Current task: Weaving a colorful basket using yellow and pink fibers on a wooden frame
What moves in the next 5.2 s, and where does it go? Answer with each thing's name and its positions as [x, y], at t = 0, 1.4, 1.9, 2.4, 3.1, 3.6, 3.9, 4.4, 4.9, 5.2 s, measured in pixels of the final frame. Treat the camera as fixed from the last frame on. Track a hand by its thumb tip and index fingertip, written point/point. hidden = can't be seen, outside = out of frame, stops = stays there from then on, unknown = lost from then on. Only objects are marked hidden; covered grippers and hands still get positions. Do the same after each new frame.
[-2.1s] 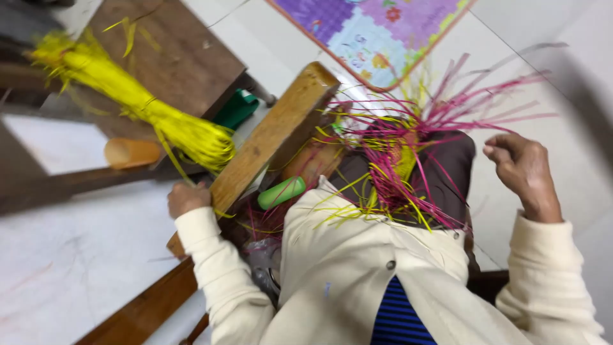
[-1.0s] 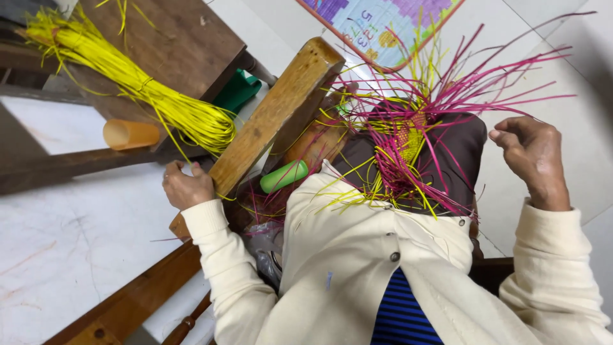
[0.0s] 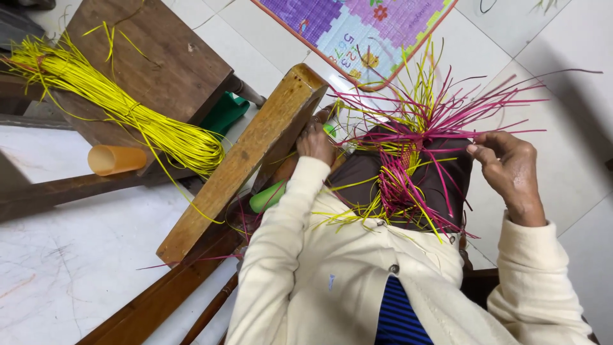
single yellow fiber strand: [343, 142] [473, 186] [444, 164] [386, 197] [373, 183] [429, 211] [484, 198] [469, 197] [425, 193] [378, 168]
left hand: [322, 141]/[319, 129] [289, 169]/[292, 164] [362, 200]/[370, 207] [349, 202]/[355, 205] [322, 199]/[328, 201] [371, 187]/[372, 165] [415, 189]/[417, 180] [405, 203]/[406, 199] [421, 219]/[406, 176] [286, 235]/[290, 229]

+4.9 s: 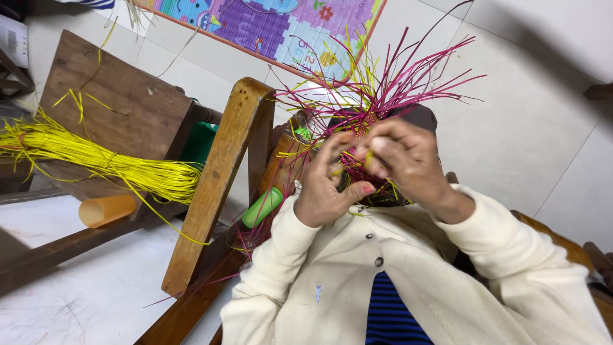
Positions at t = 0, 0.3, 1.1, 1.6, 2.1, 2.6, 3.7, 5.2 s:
single yellow fiber strand: [368, 158] [313, 145] [294, 183] [252, 209] [239, 243] [274, 172] [294, 174] [328, 178]
single pink fiber strand: hidden hidden hidden hidden [314, 188] hidden hidden [338, 198]
left hand: [371, 183]/[350, 148] [244, 227]/[247, 221] [271, 230]/[272, 221] [265, 232]/[262, 214] [266, 206]/[259, 201] [276, 190]/[275, 182] [290, 163]/[290, 160] [314, 190]/[322, 194]
right hand: [382, 136]/[376, 137] [397, 51]/[392, 53] [312, 161]/[307, 154] [285, 168]/[283, 161] [284, 167]/[289, 169] [274, 183]/[280, 186] unknown

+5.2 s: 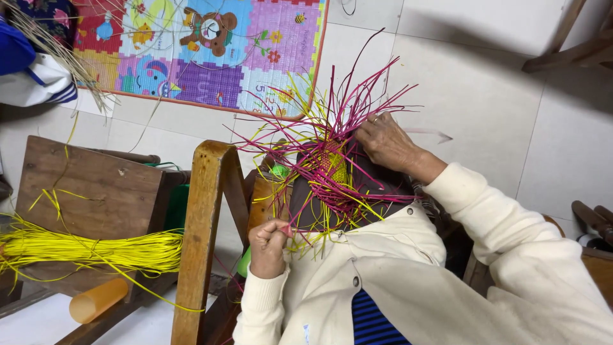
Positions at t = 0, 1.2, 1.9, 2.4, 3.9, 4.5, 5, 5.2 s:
single yellow fiber strand: [295, 216] [307, 212] outside outside [193, 309] [258, 221] [319, 214] [316, 220]
single pink fiber strand: [311, 231] [317, 194] [106, 337] outside [229, 245] [273, 188] [325, 187] [344, 175]
light green plastic bottle: [244, 263] [244, 263] [244, 263] [244, 263] [277, 217] stops
left hand: [286, 231]/[294, 232] [297, 194]/[305, 195] outside outside [173, 279]/[175, 273] [263, 193]/[268, 190] [319, 199]/[324, 200] [319, 210]/[327, 210]
right hand: [362, 140]/[365, 140] [331, 196]/[323, 197] [251, 278]/[246, 279] [255, 190]/[252, 192] [283, 217]/[278, 206] [283, 191]/[272, 192] [330, 166]/[329, 161] [368, 133]/[371, 130]

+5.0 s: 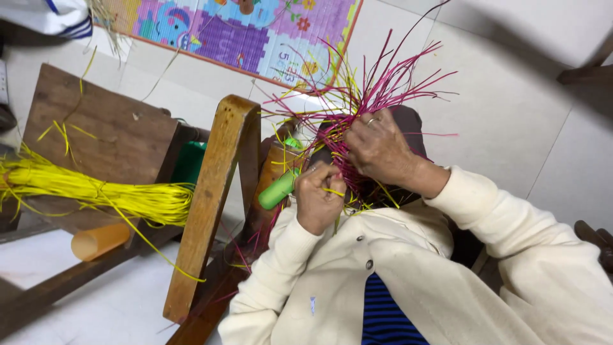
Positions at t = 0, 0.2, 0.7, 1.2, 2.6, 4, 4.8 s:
single yellow fiber strand: [332, 192] [326, 198] [339, 191] hidden [336, 142] hidden hidden
single pink fiber strand: [343, 165] [362, 157] [352, 179] [355, 164] hidden hidden hidden
left hand: [335, 176]/[340, 179] [330, 188]/[339, 189] [344, 182]/[352, 182] [354, 166]/[363, 175] [336, 144]/[331, 150] [337, 141]/[341, 145] [332, 149]/[336, 152]
right hand: [351, 144]/[351, 139] [394, 118]/[397, 116] [354, 175]/[352, 172] [358, 154]/[352, 150] [349, 136]/[352, 136] [346, 133]/[344, 130] [348, 146]/[336, 137]

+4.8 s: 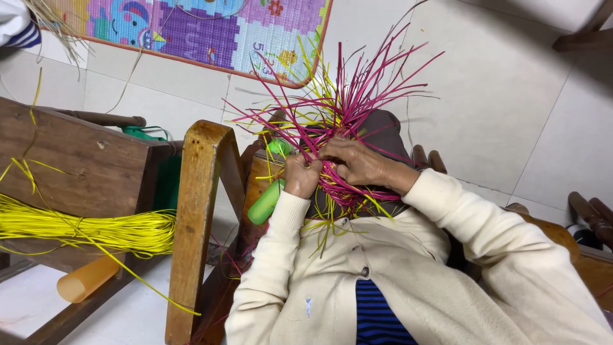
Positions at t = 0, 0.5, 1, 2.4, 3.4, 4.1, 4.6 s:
pink and yellow woven basket: [328, 161] [329, 164] [330, 163] [335, 150] [340, 174] [330, 162] [325, 165]
left hand: [318, 160]/[322, 162] [317, 161]/[320, 162] [319, 159]/[318, 161] [326, 153]/[328, 159] [326, 162]/[325, 162] [317, 169]/[322, 174] [315, 175]/[319, 168]
right hand: [334, 165]/[320, 158] [322, 145]/[319, 147] [324, 147]/[319, 146] [337, 165]/[339, 170] [329, 127]/[321, 134] [332, 165]/[332, 159] [331, 166]/[325, 161]

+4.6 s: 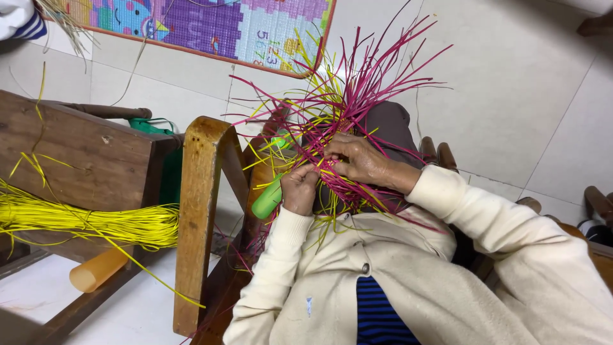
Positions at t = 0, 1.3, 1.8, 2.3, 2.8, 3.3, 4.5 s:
left hand: [318, 172]/[322, 165] [317, 164]/[319, 162] [321, 166]/[321, 161] [325, 166]/[324, 161] [334, 167]/[332, 164] [335, 169]/[334, 163] [327, 164]/[331, 160]
right hand: [333, 165]/[327, 159] [331, 174]/[320, 162] [334, 175]/[321, 159] [338, 174]/[325, 161] [337, 173]/[331, 162] [339, 173]/[335, 167] [329, 151]/[328, 153]

